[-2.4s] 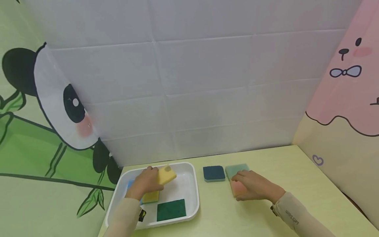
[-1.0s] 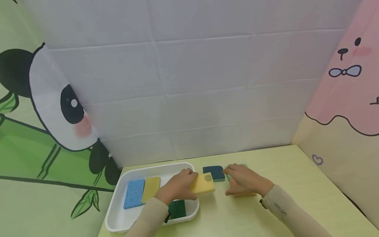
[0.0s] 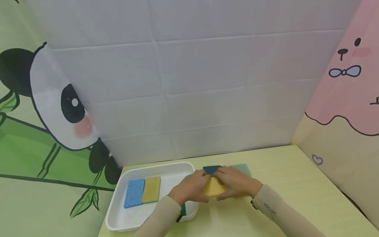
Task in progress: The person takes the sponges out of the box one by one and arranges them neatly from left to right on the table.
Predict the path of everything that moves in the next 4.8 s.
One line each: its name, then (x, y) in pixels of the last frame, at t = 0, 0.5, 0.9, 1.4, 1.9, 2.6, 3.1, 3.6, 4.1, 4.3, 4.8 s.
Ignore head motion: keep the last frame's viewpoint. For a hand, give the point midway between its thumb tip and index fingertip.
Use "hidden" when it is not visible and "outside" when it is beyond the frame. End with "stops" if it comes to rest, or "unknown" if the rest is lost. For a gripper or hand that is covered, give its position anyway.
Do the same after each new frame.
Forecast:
light yellow sponge with a round spot: (213, 187) (214, 187) (216, 186) (219, 182) (218, 184) (218, 184) (219, 185) (218, 191) stops
left hand: (203, 188) (202, 187) (192, 186) (173, 190) (167, 192) (168, 192) (166, 192) (164, 192) (161, 191) (158, 190) (149, 184)
right hand: (209, 187) (209, 187) (214, 185) (218, 182) (215, 183) (215, 182) (215, 184) (216, 182) (217, 183) (217, 184) (216, 188)

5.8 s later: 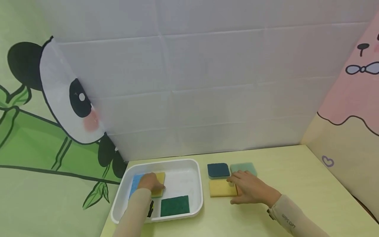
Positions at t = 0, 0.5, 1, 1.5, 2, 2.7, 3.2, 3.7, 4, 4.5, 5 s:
mustard yellow sponge: (157, 184) (158, 186) (156, 181) (160, 174) (170, 178) (177, 179) (191, 179) (207, 179) (212, 180) (212, 181) (222, 180)
left hand: (155, 185) (154, 185) (153, 181) (156, 175) (163, 178) (171, 179) (185, 179) (199, 180) (204, 180) (201, 179) (189, 178)
right hand: (222, 190) (222, 191) (222, 191) (222, 191) (221, 191) (221, 183) (214, 180) (208, 178) (208, 181) (209, 181) (221, 180)

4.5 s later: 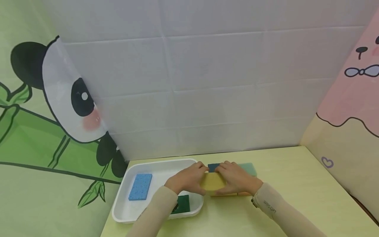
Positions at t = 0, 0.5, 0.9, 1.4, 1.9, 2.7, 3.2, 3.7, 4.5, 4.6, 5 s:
mustard yellow sponge: (213, 182) (223, 182) (224, 187) (223, 205) stops
left hand: (202, 180) (189, 179) (184, 182) (179, 187) (177, 189) (174, 190) (171, 190) (165, 185) (149, 179) (147, 179) (141, 180)
right hand: (210, 182) (221, 181) (222, 188) (222, 204) (220, 207) (221, 207) (223, 198) (222, 196) (223, 193) stops

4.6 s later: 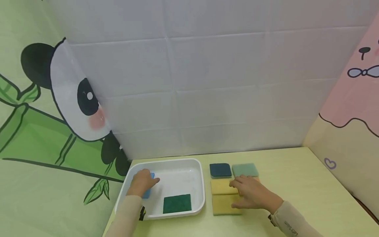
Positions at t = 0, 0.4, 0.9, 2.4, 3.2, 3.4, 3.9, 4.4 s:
bright blue sponge: (143, 186) (143, 186) (144, 185) (161, 170) (184, 176) (189, 177) (208, 186) (218, 190)
left hand: (149, 179) (143, 180) (142, 184) (154, 171) (174, 176) (180, 179) (197, 186) (207, 189)
right hand: (224, 195) (224, 195) (226, 196) (223, 199) (223, 191) (222, 189) (216, 186) (214, 188)

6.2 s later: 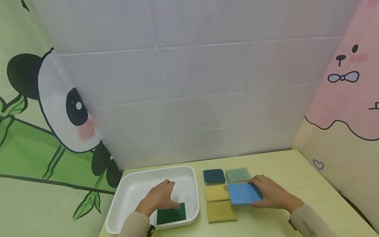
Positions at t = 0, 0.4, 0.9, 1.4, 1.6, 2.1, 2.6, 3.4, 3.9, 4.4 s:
bright blue sponge: (245, 194) (250, 200) (251, 205) (251, 209) (252, 211) (251, 209) stops
left hand: (172, 195) (169, 197) (167, 199) (167, 200) (167, 200) (166, 201) (166, 203) (167, 207) (168, 213) (167, 214)
right hand: (243, 192) (247, 199) (248, 204) (248, 208) (248, 210) (247, 208) (247, 206) (245, 193) stops

